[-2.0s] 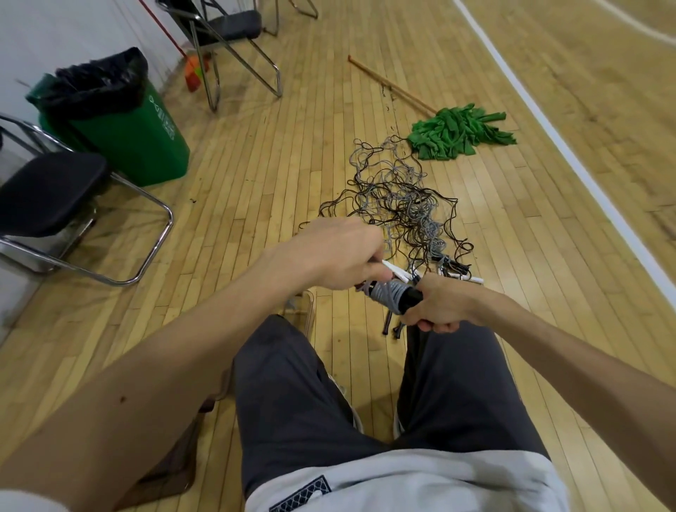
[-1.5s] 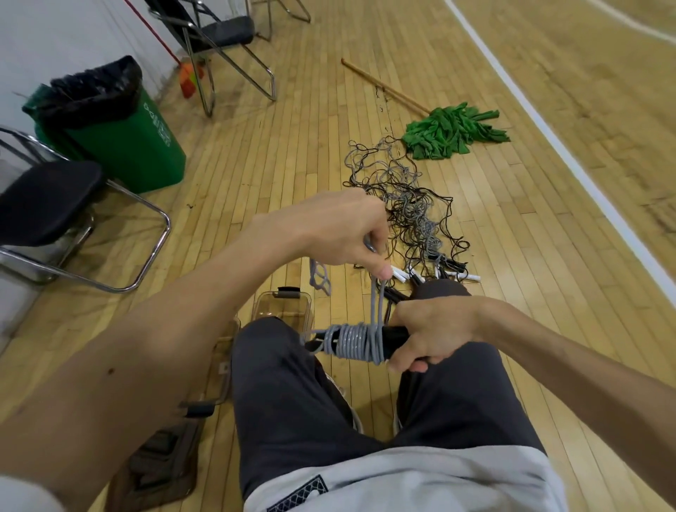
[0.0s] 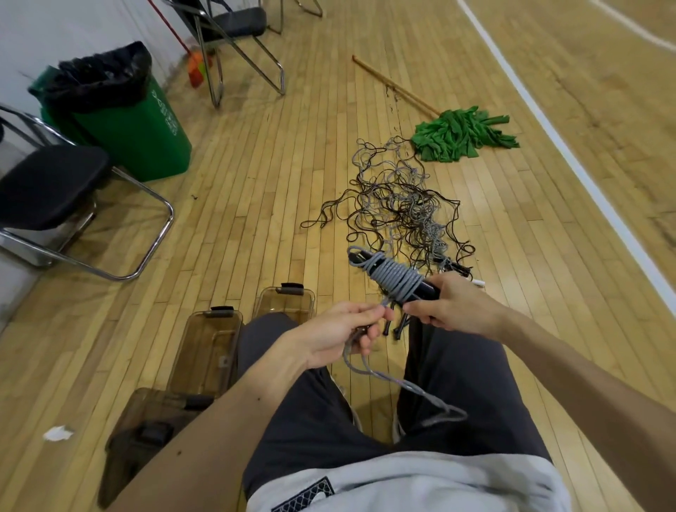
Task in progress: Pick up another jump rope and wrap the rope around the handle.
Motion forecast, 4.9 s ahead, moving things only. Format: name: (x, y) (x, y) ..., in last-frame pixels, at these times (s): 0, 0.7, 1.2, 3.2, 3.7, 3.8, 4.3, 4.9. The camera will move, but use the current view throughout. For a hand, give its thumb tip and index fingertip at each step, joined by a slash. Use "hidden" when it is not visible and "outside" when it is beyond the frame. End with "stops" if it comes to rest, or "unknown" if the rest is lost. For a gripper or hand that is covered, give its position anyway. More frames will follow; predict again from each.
gray jump rope with black handles: (394, 278) (392, 293) (384, 361) (418, 273) (390, 332) (383, 358) (380, 388) (403, 251)
left hand: (385, 312)/(395, 320) (383, 313)/(369, 326) (413, 340)/(382, 319) (392, 308)/(376, 309) unknown
right hand: (405, 308)/(415, 311) (401, 318)/(409, 316) (418, 388)/(431, 385) (421, 301)/(436, 306) (410, 359)/(422, 356) (414, 391)/(434, 387) (417, 422)/(436, 412) (411, 318)/(418, 313)

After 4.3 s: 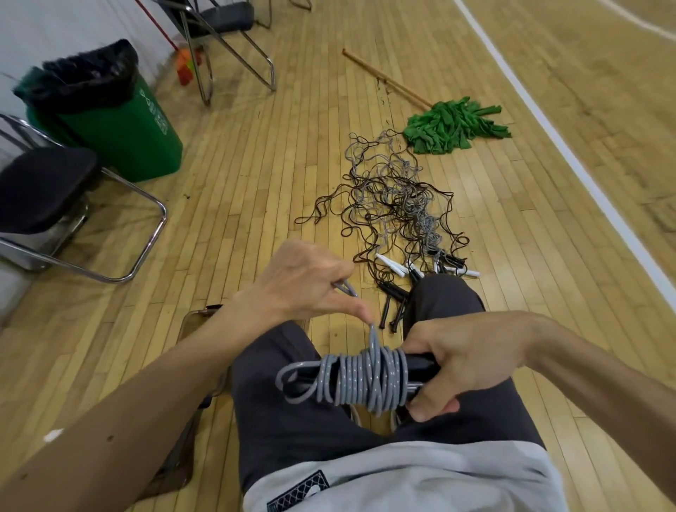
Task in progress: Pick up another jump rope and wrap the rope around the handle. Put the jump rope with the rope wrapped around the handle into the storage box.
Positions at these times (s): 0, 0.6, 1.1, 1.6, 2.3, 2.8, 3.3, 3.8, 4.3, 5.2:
gray jump rope with black handles: (367, 378) (388, 242) (368, 258) (278, 280) (163, 352) (207, 377) (215, 374) stops
left hand: (382, 308)/(327, 297) (372, 256)/(382, 273) (358, 279)/(368, 286) (286, 290)/(296, 298) (176, 355)/(177, 358) (210, 385)/(215, 391) (203, 323)/(203, 323) (332, 281)/(332, 282) (383, 291)/(381, 290) (367, 301)/(372, 302)
right hand: (405, 411)/(425, 401) (396, 308)/(403, 303) (371, 294)/(382, 296) (300, 320)/(304, 312) (171, 353)/(176, 348) (218, 377)/(219, 382) (213, 320)/(212, 321) (371, 276)/(369, 280) (390, 292)/(392, 292) (387, 301)/(390, 303)

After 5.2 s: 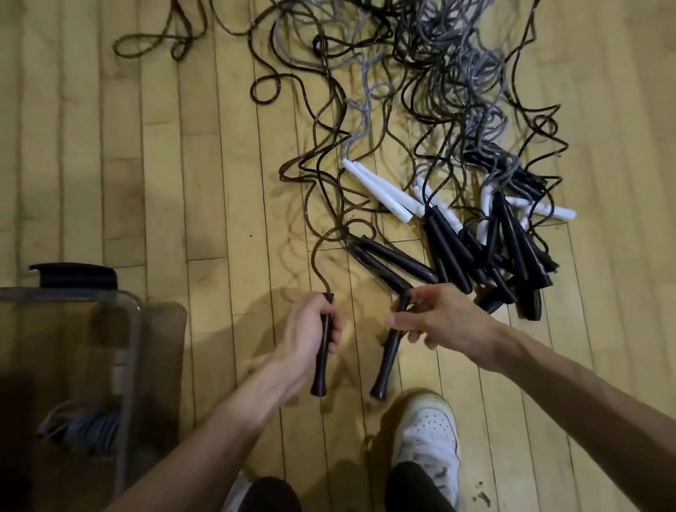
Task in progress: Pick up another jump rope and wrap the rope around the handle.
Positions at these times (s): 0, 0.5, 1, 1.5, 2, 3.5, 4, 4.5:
dark brown jump rope with black handles: (354, 338) (273, 264) hidden hidden hidden hidden hidden hidden
left hand: (328, 308)/(341, 313) (282, 108)/(335, 209) unknown
right hand: (384, 315)/(388, 312) (295, 164)/(279, 188) unknown

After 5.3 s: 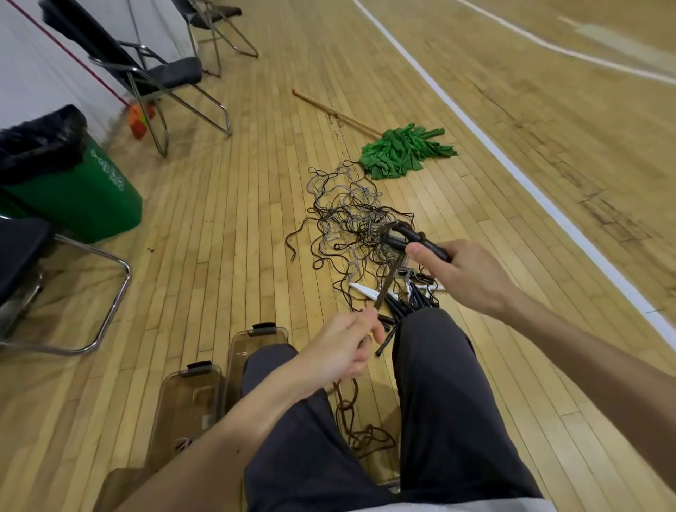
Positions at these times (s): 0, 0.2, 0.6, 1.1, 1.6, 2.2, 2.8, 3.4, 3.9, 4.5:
dark brown jump rope with black handles: (412, 244) (417, 256) (398, 289) (360, 357) (353, 355) (406, 257) (413, 268) (378, 328) (361, 367) (358, 348)
left hand: (377, 309)/(382, 343) (389, 323)/(376, 355) (373, 298)/(349, 307) (367, 279)/(348, 287) (370, 278)/(366, 284) (383, 281)/(376, 310) (387, 312)/(389, 310) (379, 305)/(377, 303) (376, 310)/(373, 314) (384, 297)/(366, 324)
right hand: (408, 245)/(438, 276) (415, 254)/(439, 283) (396, 290)/(426, 307) (362, 360)/(407, 364) (354, 360)/(397, 373) (414, 248)/(413, 299) (411, 264)/(426, 303) (377, 321)/(411, 349) (366, 353)/(408, 388) (358, 381)/(393, 382)

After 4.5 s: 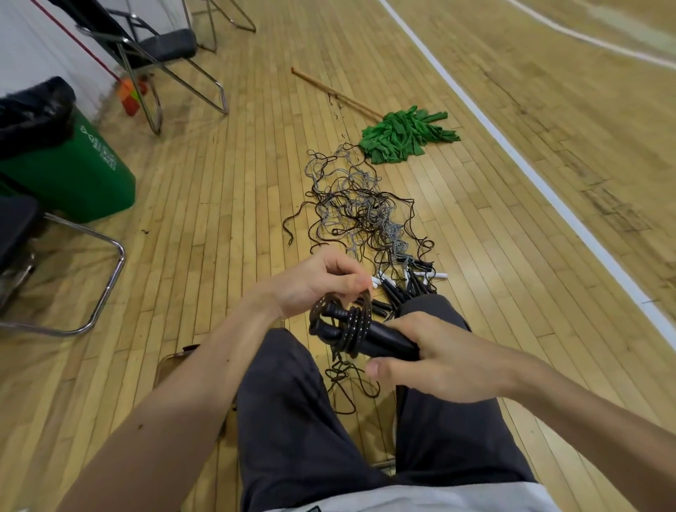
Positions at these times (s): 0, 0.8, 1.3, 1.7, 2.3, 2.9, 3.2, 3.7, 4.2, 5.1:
dark brown jump rope with black handles: (359, 333) (391, 250) (394, 252) (402, 267) (388, 302) (360, 368) (357, 372) (354, 321) (374, 261) (407, 279)
left hand: (388, 281)/(367, 309) (375, 256)/(399, 282) (381, 288)/(390, 304) (372, 300)/(369, 327) (367, 288)/(347, 286) (372, 297)/(364, 291) (375, 304)/(363, 310) (365, 323)/(368, 338) (359, 282)/(373, 313) (373, 319)/(362, 329)
right hand: (359, 366)/(394, 368) (383, 284)/(397, 292) (397, 268)/(404, 280) (405, 276)/(411, 281) (397, 314)/(413, 322) (381, 379)/(407, 382) (378, 388)/(406, 389) (369, 345)/(380, 353) (382, 298)/(381, 303) (413, 292)/(425, 305)

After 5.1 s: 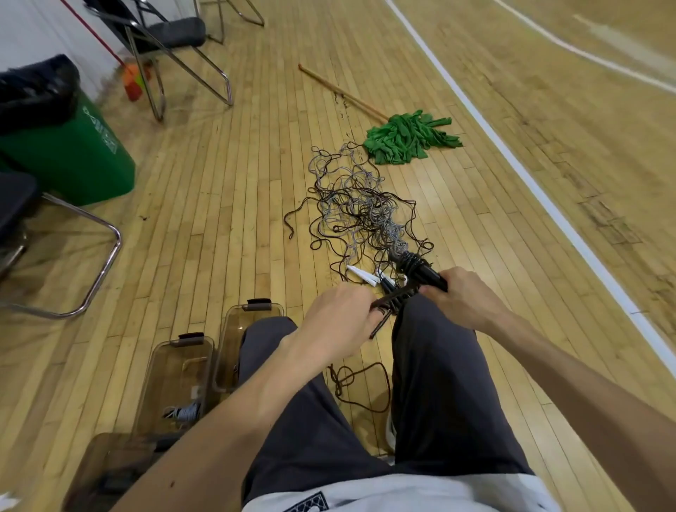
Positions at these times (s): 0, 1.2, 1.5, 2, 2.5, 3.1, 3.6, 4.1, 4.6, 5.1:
dark brown jump rope with black handles: (418, 271) (376, 376) (368, 356) (376, 276) (399, 262) (420, 274) (406, 306) (383, 360) (371, 326) (369, 333)
left hand: (384, 308)/(372, 318) (387, 305)/(387, 304) (387, 299)/(381, 297) (376, 293)/(381, 311) (386, 281)/(387, 315) (397, 309)/(382, 318) (396, 299)/(391, 291) (405, 324)/(398, 310) (387, 295)/(385, 301) (385, 294)/(383, 299)
right hand: (422, 285)/(434, 298) (401, 390)/(439, 388) (391, 379)/(425, 380) (377, 308)/(377, 326) (398, 300)/(400, 303) (418, 292)/(427, 308) (403, 324)/(412, 328) (399, 379)/(416, 380) (401, 359)/(415, 360) (381, 367)/(418, 362)

